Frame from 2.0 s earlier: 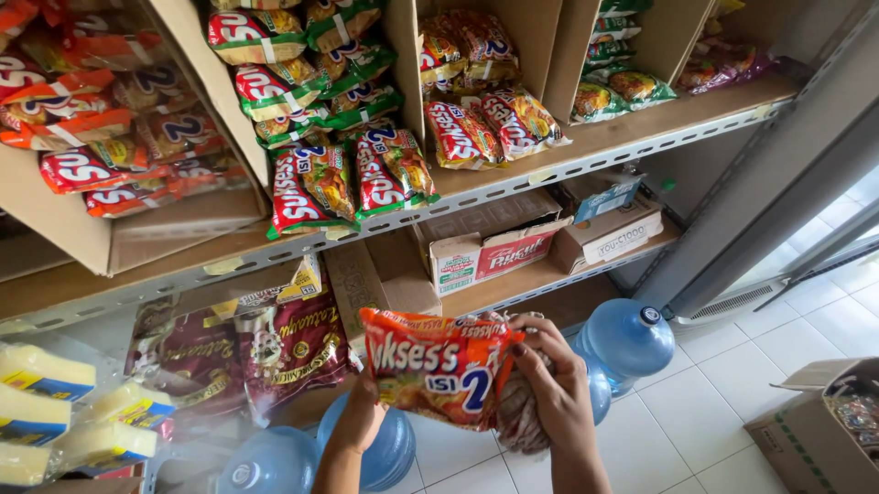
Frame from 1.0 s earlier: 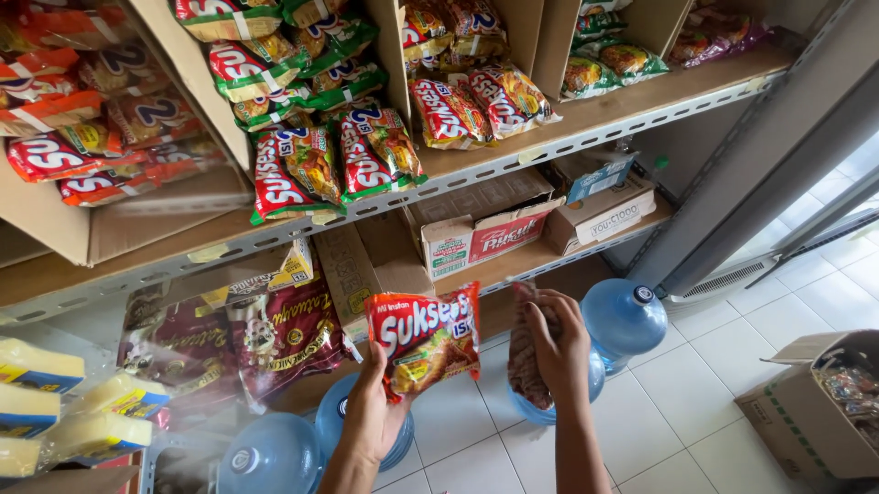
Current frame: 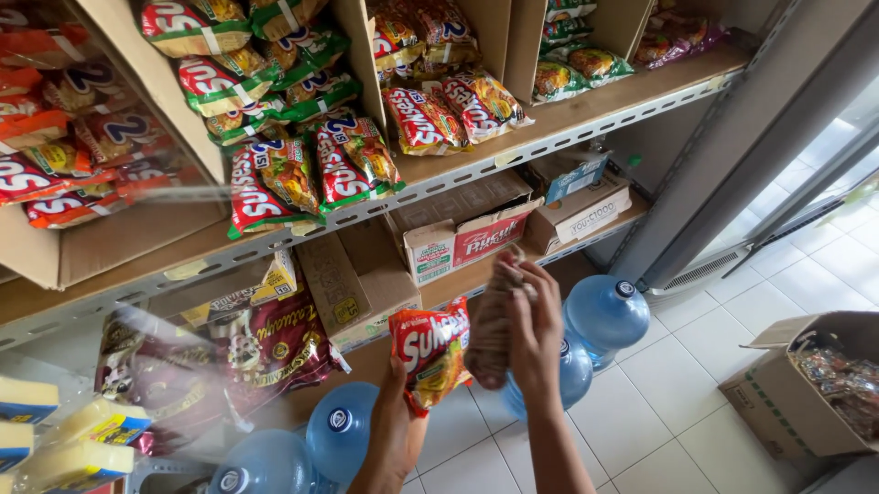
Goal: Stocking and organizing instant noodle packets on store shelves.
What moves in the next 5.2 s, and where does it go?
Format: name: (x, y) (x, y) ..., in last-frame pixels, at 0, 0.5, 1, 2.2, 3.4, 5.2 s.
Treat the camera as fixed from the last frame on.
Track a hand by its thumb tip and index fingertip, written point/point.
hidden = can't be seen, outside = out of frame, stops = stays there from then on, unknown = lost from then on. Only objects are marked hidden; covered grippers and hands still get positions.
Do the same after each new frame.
orange Sukses's noodle packet: (431, 354) (432, 354) (432, 343) (453, 355) (449, 371) hidden
brown patterned cloth: (494, 322) (476, 348) (476, 368) (543, 410) (523, 414) (441, 278)
left hand: (392, 359)/(414, 339) (396, 364)/(425, 341) (396, 361)/(434, 339) (386, 354)/(418, 339) (385, 352)/(410, 344) unknown
right hand: (495, 304)/(497, 274) (460, 333)/(471, 299) (468, 356)/(469, 327) (521, 366)/(528, 358) (520, 378)/(521, 364) (419, 295)/(432, 261)

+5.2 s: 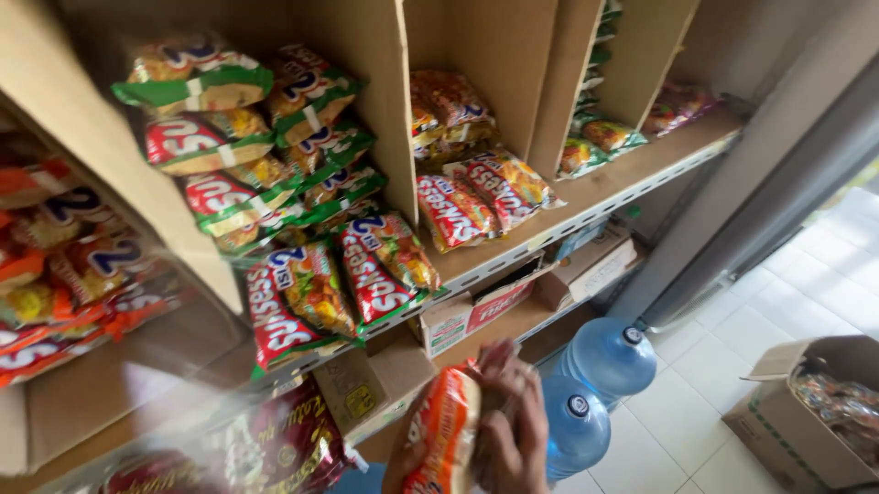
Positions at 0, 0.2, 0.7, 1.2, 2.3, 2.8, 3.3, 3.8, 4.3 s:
orange Sukses's noodle packet: hidden (432, 435) (414, 436) (435, 448) hidden (374, 422) (415, 410) (446, 428) (450, 420)
brown patterned cloth: (494, 405) (469, 409) (458, 445) outside (443, 466) (462, 426) (492, 481) (544, 461) (483, 437)
right hand: (472, 428)/(481, 384) (465, 427)/(464, 391) (449, 471)/(457, 426) (487, 448)/(476, 423) (450, 468)/(450, 460) (451, 462)/(455, 432) (486, 423)/(480, 398) (520, 405)/(525, 392) (475, 421)/(474, 403)

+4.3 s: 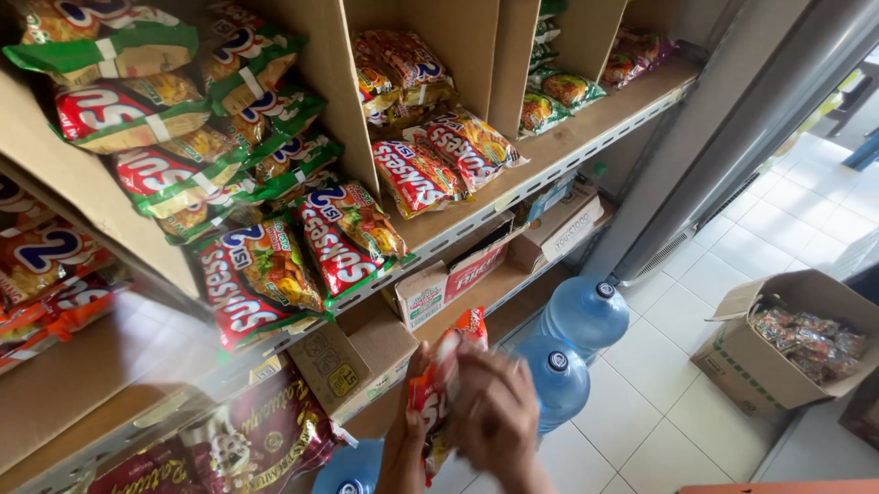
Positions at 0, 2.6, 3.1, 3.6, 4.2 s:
orange Sukses's noodle packet: (439, 391) (623, 294) (606, 306) (592, 316) (641, 285)
brown patterned cloth: (474, 405) (667, 299) (694, 254) (679, 267) (677, 285)
left hand: (405, 399)/(415, 351) (525, 312)/(524, 305) unknown
right hand: (464, 390)/(462, 372) (651, 310)/(654, 295) (704, 256)/(695, 236) (676, 271)/(675, 252) (694, 254)/(667, 247)

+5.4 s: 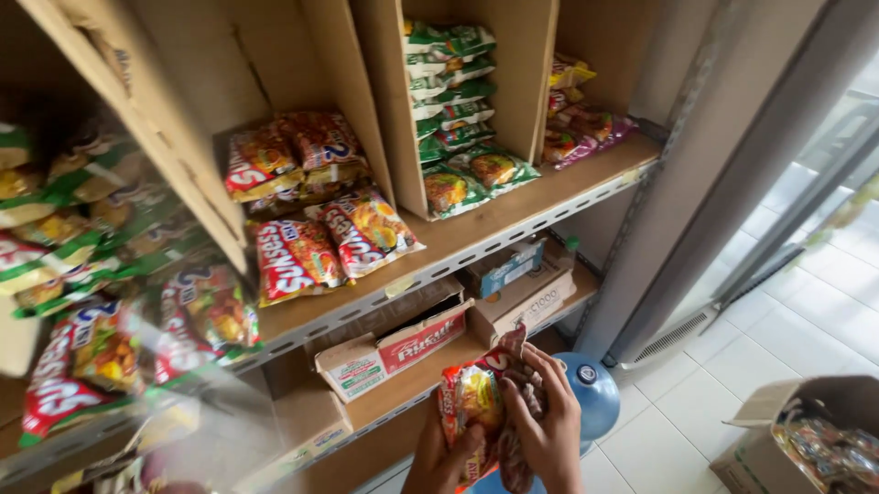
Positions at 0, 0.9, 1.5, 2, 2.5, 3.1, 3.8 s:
orange Sukses's noodle packet: (474, 412) (395, 423) (286, 447) (250, 472) outside outside outside
brown patterned cloth: (521, 412) (477, 427) (291, 486) outside outside outside outside
left hand: (477, 423)/(459, 373) (283, 486)/(324, 416) outside/(234, 471) unknown
right hand: (503, 392)/(517, 355) (468, 404)/(455, 384) outside outside outside/(293, 478) outside outside

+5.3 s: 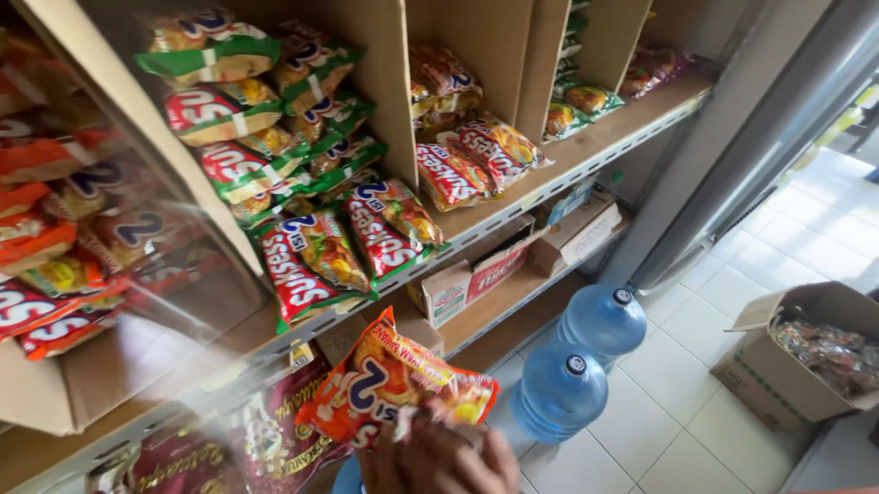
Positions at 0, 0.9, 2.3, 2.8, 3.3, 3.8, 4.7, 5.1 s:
orange Sukses's noodle packet: (396, 388) (526, 336) hidden (597, 300) (593, 333) (599, 316) (551, 304) (594, 326)
brown patterned cloth: (433, 432) (625, 370) (612, 328) (614, 365) (646, 335) (662, 285) (631, 354) (680, 338)
left hand: (434, 422)/(389, 385) (494, 351)/(496, 334) unknown
right hand: (415, 456)/(406, 448) (607, 330)/(603, 317) (606, 346)/(609, 333) (611, 329)/(602, 303) (624, 336)/(615, 316) (646, 273)/(653, 261) (630, 303)/(626, 300) (652, 300)/(641, 291)

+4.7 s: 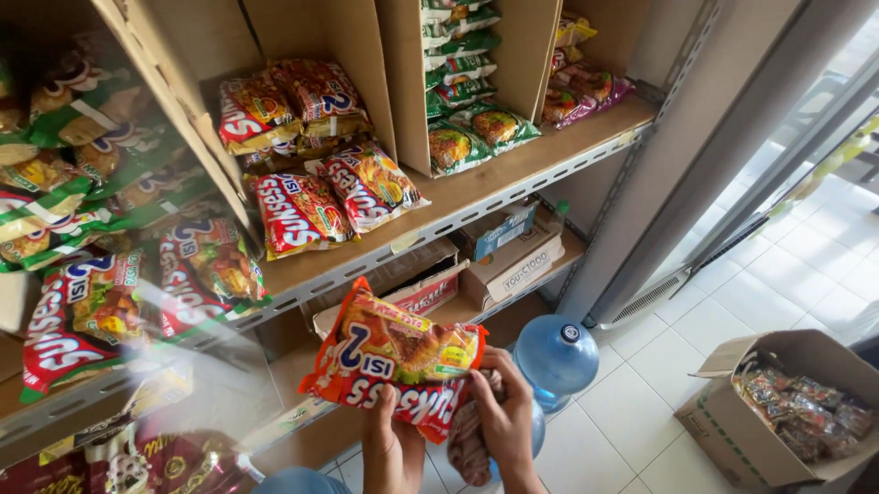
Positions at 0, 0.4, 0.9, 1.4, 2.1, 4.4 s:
orange Sukses's noodle packet: (396, 364) (423, 400) (409, 381) (419, 394) (409, 401) (135, 481)
brown patterned cloth: (471, 432) (521, 423) (530, 381) (464, 366) (514, 418) (247, 484)
left hand: (382, 391)/(377, 359) (290, 395)/(362, 350) (337, 382)/(363, 359) (372, 400)/(389, 358) (331, 388)/(362, 349) outside
right hand: (483, 370)/(481, 366) (498, 372)/(492, 360) (523, 345)/(518, 335) (459, 367)/(460, 339) (492, 366)/(490, 362) outside/(230, 466)

